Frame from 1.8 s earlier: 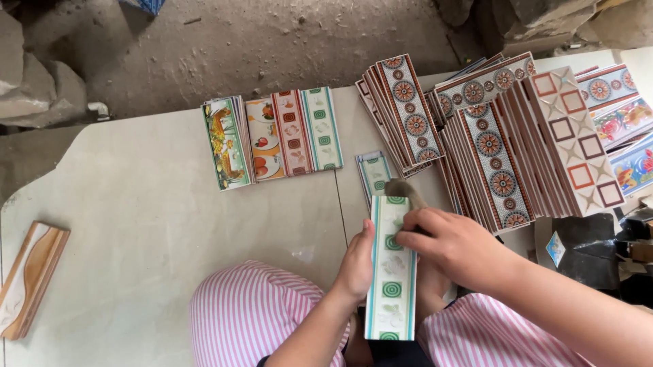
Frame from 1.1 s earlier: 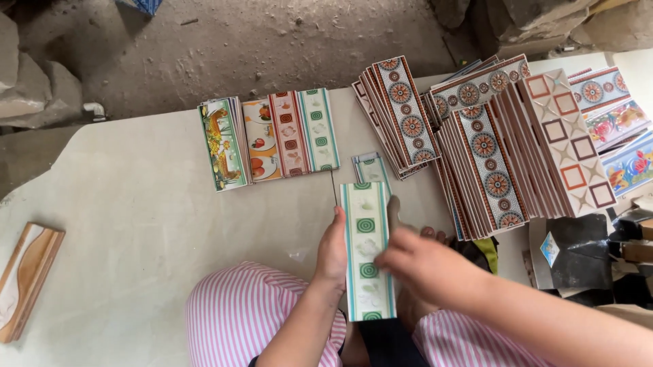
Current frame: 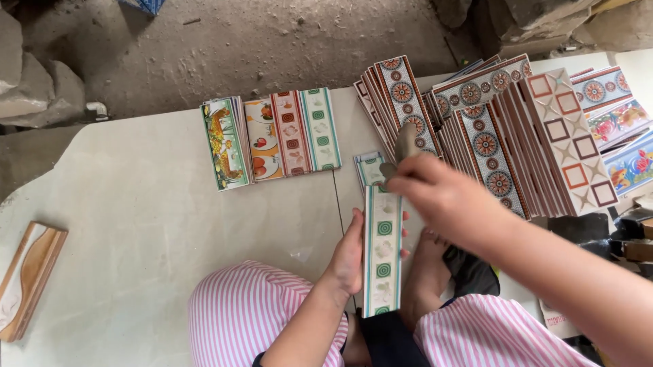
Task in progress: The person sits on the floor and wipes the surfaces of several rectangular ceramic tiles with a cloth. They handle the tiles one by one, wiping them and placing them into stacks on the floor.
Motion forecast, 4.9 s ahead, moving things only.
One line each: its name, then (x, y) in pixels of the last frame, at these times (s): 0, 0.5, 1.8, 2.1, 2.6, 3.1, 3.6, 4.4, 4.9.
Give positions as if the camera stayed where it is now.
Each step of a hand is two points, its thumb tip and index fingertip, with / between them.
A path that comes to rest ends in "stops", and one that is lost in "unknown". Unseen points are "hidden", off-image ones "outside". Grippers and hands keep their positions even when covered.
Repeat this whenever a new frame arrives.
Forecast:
green spiral-patterned tile: (383, 251) (376, 243) (377, 254) (362, 251) (359, 239) (357, 239) (355, 239) (342, 127) (322, 130)
grey-brown wiping cloth: (402, 153) (392, 220) (364, 206) (368, 197) (373, 198) (381, 214) (405, 209) (371, 200) (351, 197)
left hand: (360, 209)/(391, 203) (352, 206)/(390, 209) (341, 204)/(375, 199) (340, 202)/(367, 187) (368, 222)/(368, 198) (402, 251)/(369, 187) (347, 210)/(360, 186) (296, 175)/(299, 171) (300, 180)/(304, 173)
right hand: (409, 188)/(392, 188) (385, 287)/(369, 275) (353, 238)/(348, 195) (371, 206)/(357, 177) (384, 219)/(359, 199) (407, 221)/(367, 218) (406, 220)/(390, 205) (339, 176)/(345, 177) (325, 166)/(334, 167)

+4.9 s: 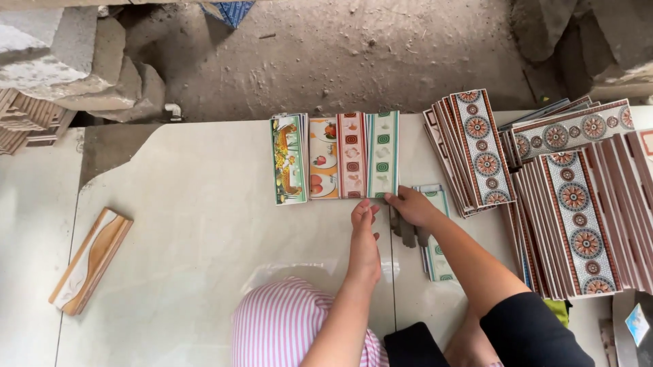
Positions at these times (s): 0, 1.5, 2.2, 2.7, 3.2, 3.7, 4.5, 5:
green spiral-patterned tile: (439, 241) (454, 230) outside hidden outside outside outside hidden
grey-brown wiping cloth: (407, 228) (441, 270) (535, 290) outside outside outside outside outside
left hand: (365, 209)/(367, 200) (413, 233)/(408, 229) (421, 276)/(483, 277) outside (633, 314)/(644, 326) (638, 282)/(651, 305) (619, 276)/outside outside
right hand: (384, 193)/(391, 194) (418, 239)/(453, 246) (527, 302)/(514, 266) outside outside outside outside outside

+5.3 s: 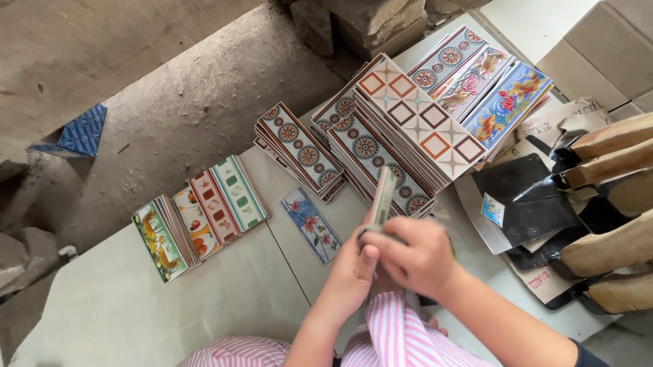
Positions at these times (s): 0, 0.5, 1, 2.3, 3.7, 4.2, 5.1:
green spiral-patterned tile: (381, 208) (362, 226) (369, 234) (321, 225) (376, 269) (385, 259) (377, 269)
grey-brown wiping cloth: (375, 234) (368, 258) (397, 193) (363, 285) (421, 210) (414, 240) (427, 255)
left hand: (372, 250)/(392, 221) (379, 279)/(357, 221) (407, 291)/(362, 221) (311, 225)/(314, 204) (365, 261)/(393, 256) (371, 290)/(384, 250) (356, 306)/(373, 269)
right hand: (378, 250)/(365, 239) (373, 266)/(356, 267) (407, 192)/(388, 196) (367, 285)/(352, 294) (415, 196)/(414, 193) (421, 264)/(399, 237) (419, 275)/(418, 236)

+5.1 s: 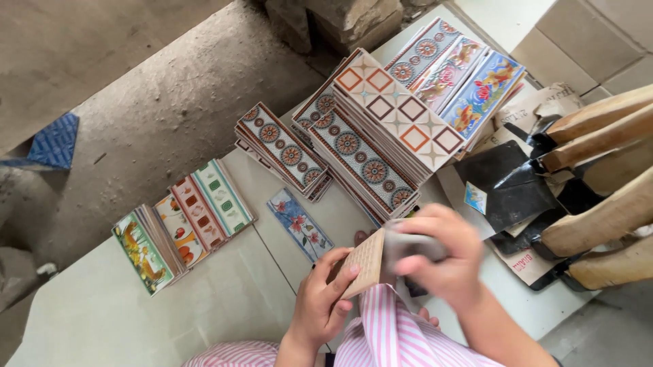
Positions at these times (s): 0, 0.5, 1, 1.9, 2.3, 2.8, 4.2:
green spiral-patterned tile: (362, 265) (360, 272) (354, 268) (335, 268) (322, 266) (346, 253) (327, 228)
grey-brown wiping cloth: (410, 248) (386, 244) (402, 246) (395, 207) (352, 248) (371, 192) (348, 250)
left hand: (343, 304)/(359, 265) (345, 306)/(356, 269) (342, 306)/(354, 270) (306, 247)/(362, 252) (306, 240)/(350, 258) (319, 234)/(368, 238) (298, 219)/(355, 213)
right hand: (402, 269)/(401, 229) (373, 236)/(370, 233) (397, 272)/(390, 228) (391, 213)/(384, 197) (361, 254)/(342, 250) (367, 205)/(359, 190) (351, 253)/(343, 246)

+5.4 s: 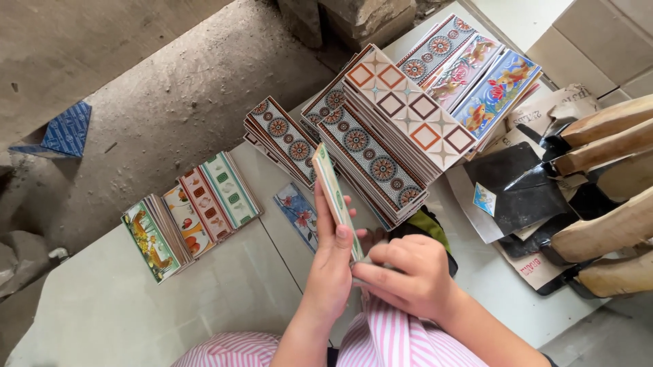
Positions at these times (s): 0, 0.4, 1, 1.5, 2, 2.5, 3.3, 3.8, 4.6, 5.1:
green spiral-patterned tile: (338, 204) (326, 195) (301, 221) (324, 218) (381, 252) (317, 239) (261, 216) (232, 195) stops
grey-brown wiping cloth: (367, 269) (372, 246) (376, 273) (359, 272) (404, 224) (337, 250) (313, 271) (308, 278) (310, 248) (328, 247)
left hand: (340, 226)/(320, 186) (348, 227)/(315, 181) (268, 219)/(303, 189) (293, 227)/(347, 199) (360, 244)/(375, 211) (291, 228)/(333, 216) (272, 254)/(274, 239) (245, 228)/(247, 219) (239, 226)/(218, 220) (241, 222)/(220, 217)
right hand: (366, 280)/(354, 270) (365, 272)/(352, 265) (370, 283)/(369, 268) (359, 279)/(359, 268) (386, 177)/(391, 171) (323, 258)/(329, 245) (267, 244)/(270, 238) (281, 253)/(280, 249) (290, 226)/(291, 224) (305, 223)/(313, 221)

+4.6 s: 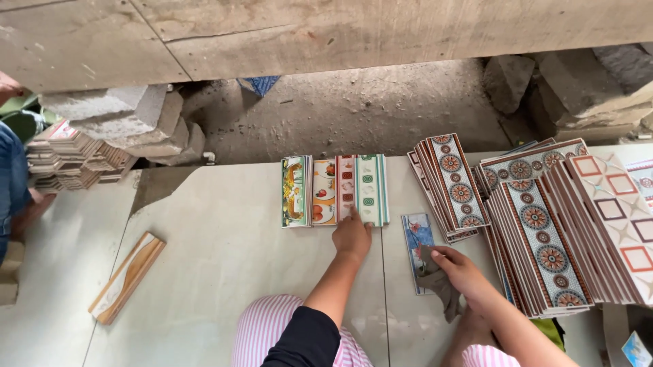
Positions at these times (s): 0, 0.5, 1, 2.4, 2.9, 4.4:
blue floral tile: (418, 250) (418, 250) (418, 250) (424, 268) (448, 285) (460, 292)
grey-brown wiping cloth: (439, 281) (449, 291) (459, 294) (443, 302) (476, 264) (495, 252)
left hand: (368, 223)/(352, 206) (376, 221)/(357, 205) (375, 221)/(358, 207) (414, 283)/(411, 277) (420, 291)/(437, 284) (430, 300)/(449, 293)
right hand: (435, 252)/(428, 250) (444, 257)/(442, 259) (461, 258)/(462, 263) (441, 290)/(445, 265) (484, 258)/(470, 249) (490, 254)/(482, 252)

